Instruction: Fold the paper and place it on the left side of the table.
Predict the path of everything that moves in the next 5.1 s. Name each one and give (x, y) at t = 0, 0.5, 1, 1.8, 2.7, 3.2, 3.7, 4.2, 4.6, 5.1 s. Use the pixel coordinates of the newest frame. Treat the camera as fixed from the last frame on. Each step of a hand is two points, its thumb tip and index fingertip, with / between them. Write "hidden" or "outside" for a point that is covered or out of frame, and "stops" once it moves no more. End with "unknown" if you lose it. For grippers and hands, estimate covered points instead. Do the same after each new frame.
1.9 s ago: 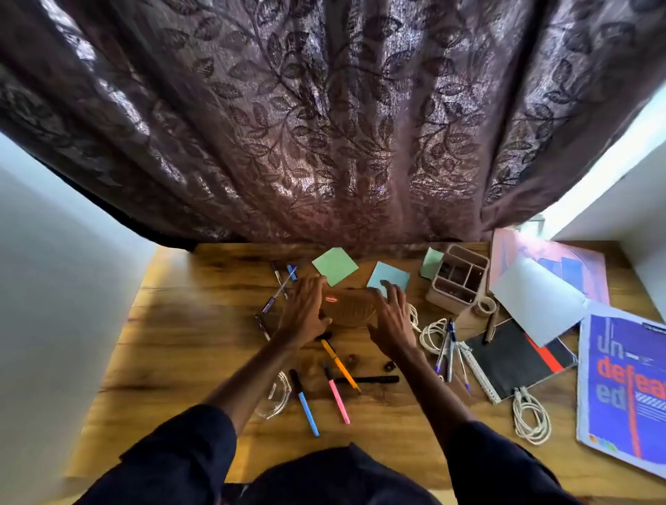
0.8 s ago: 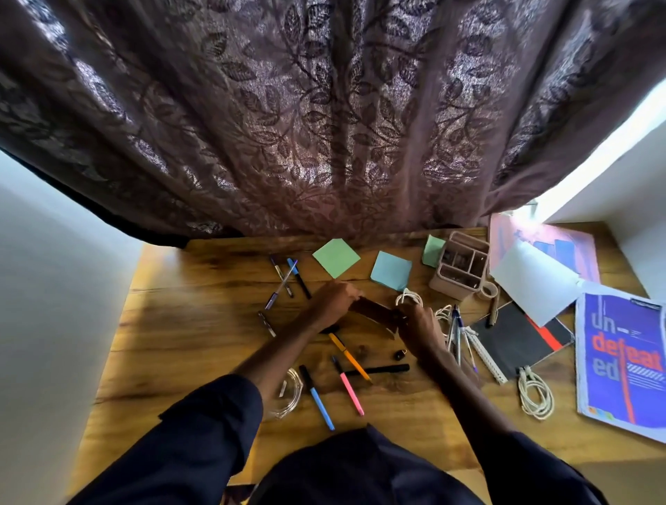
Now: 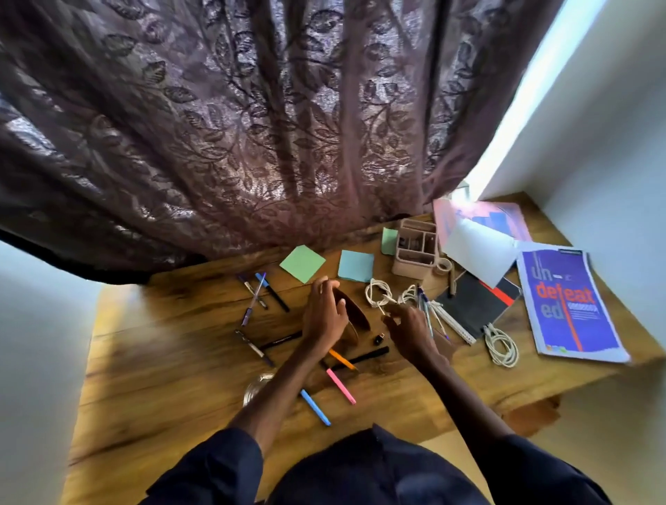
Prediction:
brown wooden napkin holder: (351, 315) (340, 307) stops
white paper napkins: (480, 251) (480, 251) (480, 251) (483, 249) (477, 243) (465, 238) (405, 286) (404, 360) (399, 358) (401, 366)
left hand: (342, 299)/(337, 284) (408, 290)/(414, 279) (467, 259)/(475, 257) (465, 249)/(452, 226) (471, 244)/(448, 232) (445, 249)/(430, 235) (397, 295)/(386, 287) (387, 358)/(369, 369) (393, 368)/(372, 355) (393, 363)/(385, 350)
right hand: (385, 319)/(384, 308) (442, 305)/(440, 302) (500, 273)/(500, 270) (493, 259)/(507, 249) (492, 244)/(496, 240) (489, 247)/(485, 241) (431, 293)/(431, 285) (420, 370)/(422, 358) (419, 370)/(418, 345) (417, 366)/(419, 351)

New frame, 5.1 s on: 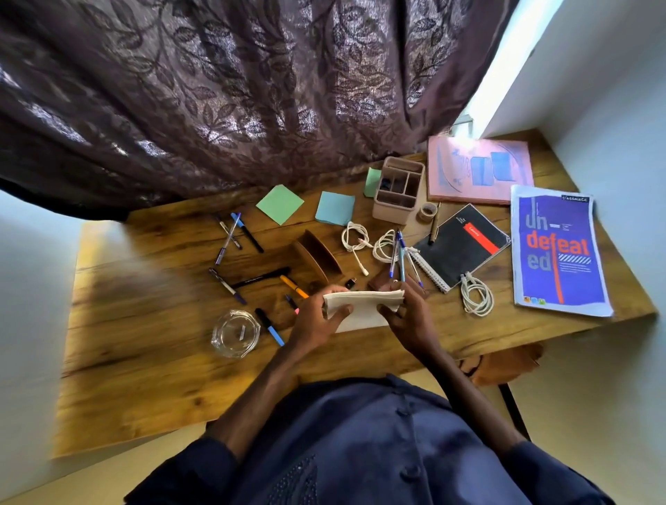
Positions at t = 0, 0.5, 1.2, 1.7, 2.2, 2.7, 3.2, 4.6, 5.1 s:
white paper napkins: (363, 308) (355, 294) (332, 286) (333, 289) (348, 262) (359, 245) (352, 243) (312, 246) (308, 246)
left hand: (352, 305)/(347, 292) (337, 286)/(329, 281) (313, 278)/(310, 267) (316, 270)/(313, 258) (312, 271)/(311, 265) (318, 258)/(314, 252) (331, 246)/(323, 242) (300, 257)/(295, 250) (307, 252)/(293, 240)
right hand: (378, 309)/(381, 294) (373, 284)/(375, 271) (355, 258)/(358, 258) (360, 256)/(360, 253) (379, 240)/(378, 236) (397, 226)/(395, 225) (372, 229)/(371, 224) (322, 238)/(322, 227) (305, 244)/(310, 239)

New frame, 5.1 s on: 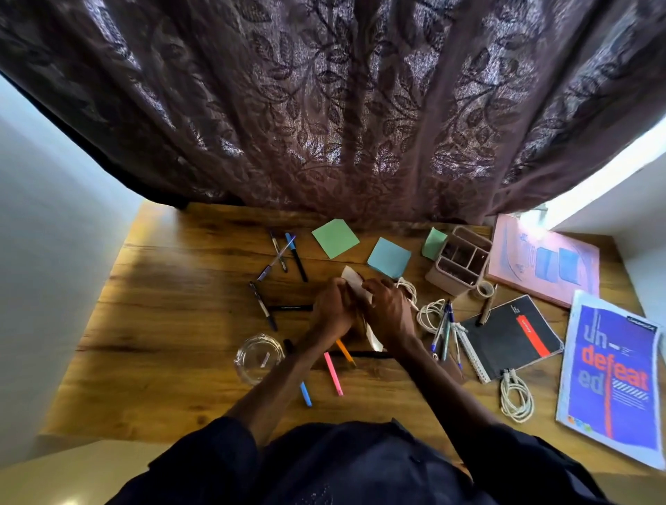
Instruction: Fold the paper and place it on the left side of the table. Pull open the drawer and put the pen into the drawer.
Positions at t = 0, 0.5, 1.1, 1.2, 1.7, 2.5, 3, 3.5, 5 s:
brown wooden napkin holder: (356, 314) (354, 316) (331, 309) (324, 303) (254, 273) (141, 233) (146, 240) stops
white paper napkins: (361, 297) (364, 295) (356, 297) (348, 295) (254, 263) (131, 230) (127, 241) stops
left hand: (356, 300)/(345, 283) (343, 309)/(335, 284) (333, 317)/(322, 290) (341, 324)/(327, 289) (266, 285)/(253, 270) (137, 255)/(117, 241) (155, 250)/(105, 239) (252, 298)/(237, 269) (470, 456)/(495, 446)
right hand: (358, 294)/(364, 288) (353, 319)/(379, 295) (344, 305)/(364, 297) (329, 296)/(356, 295) (245, 264)/(269, 262) (205, 257)/(211, 264) (237, 267)/(239, 275) (311, 322)/(307, 328) (589, 463)/(549, 443)

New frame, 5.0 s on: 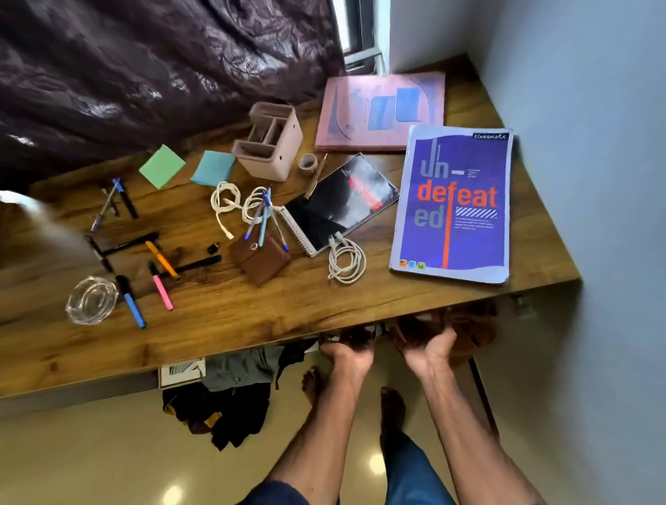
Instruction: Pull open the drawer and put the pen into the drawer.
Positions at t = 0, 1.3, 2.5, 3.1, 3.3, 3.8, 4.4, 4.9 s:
wooden desk drawer: (401, 326) (389, 339) (411, 403) (445, 413) stops
left hand: (325, 334)/(348, 317) (362, 393)/(356, 401) outside outside (198, 500)/(214, 492) (84, 398)/(99, 393) (141, 289)/(140, 259) (196, 280)/(199, 247)
right hand: (443, 304)/(418, 300) (390, 397)/(396, 401) outside outside outside (138, 444)/(140, 443) (162, 273)/(181, 280) (189, 244)/(212, 245)

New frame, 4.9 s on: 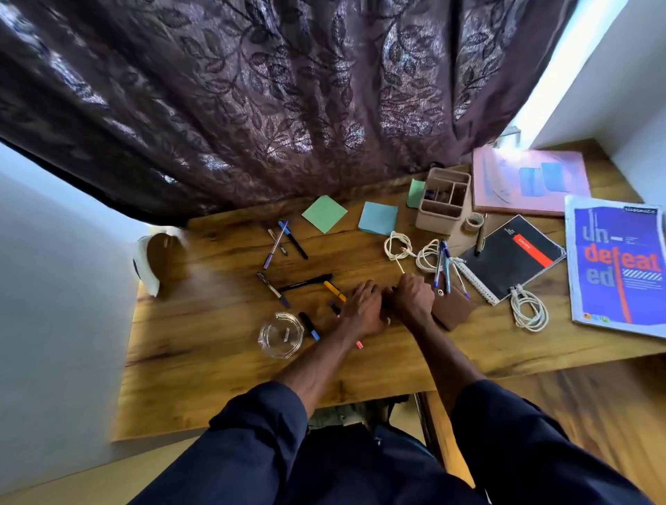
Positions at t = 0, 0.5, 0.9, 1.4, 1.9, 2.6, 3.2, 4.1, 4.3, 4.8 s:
small black adapter: (398, 296) (404, 301) (440, 362) (487, 442) (456, 402) (453, 414) (459, 425) stops
left hand: (389, 322)/(383, 291) (387, 319)/(394, 304) (461, 393)/(450, 384) (461, 425)/(458, 404) (452, 439)/(445, 381) (449, 437)/(444, 379) (444, 426)/(447, 380) (354, 388)/(358, 375) (329, 380)/(330, 376) (329, 343)/(329, 338)
right hand: (387, 289)/(403, 290) (399, 305)/(411, 314) (449, 404)/(461, 413) (481, 450)/(488, 460) (463, 412)/(467, 419) (457, 420)/(463, 429) (471, 434)/(481, 433) (395, 401)/(401, 399) (380, 390)/(383, 390) (367, 348)/(372, 353)

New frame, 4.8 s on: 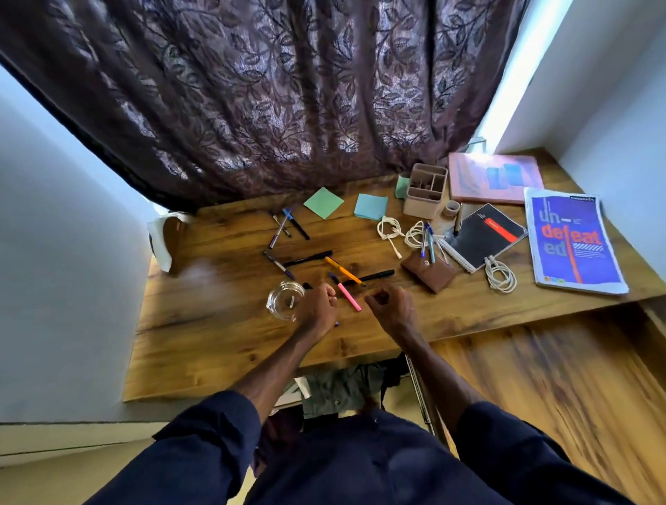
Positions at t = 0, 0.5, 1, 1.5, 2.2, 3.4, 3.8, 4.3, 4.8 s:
clear glass ashtray: (286, 300) (286, 300) (289, 298) (290, 298) (183, 291) (167, 298) stops
blue pen with black cap: (320, 303) (320, 303) (320, 303) (320, 303) (320, 303) (320, 303) (308, 296) (315, 305) (415, 360)
pink pen with black cap: (346, 293) (346, 293) (346, 293) (346, 293) (346, 293) (346, 293) (346, 293) (345, 296) (444, 348)
left hand: (333, 299)/(333, 295) (335, 285)/(335, 283) (298, 300)/(287, 291) (309, 309)/(279, 283) (201, 297)/(168, 278) (297, 293)/(291, 294) (312, 285)/(309, 294) (316, 293)/(316, 300) (421, 353)/(414, 357)
right hand: (367, 299)/(371, 302) (347, 287)/(355, 292) (341, 299)/(332, 297) (321, 296)/(319, 298) (225, 294)/(223, 295) (324, 309)/(337, 317) (315, 305)/(322, 306) (351, 305)/(353, 301) (442, 366)/(444, 367)

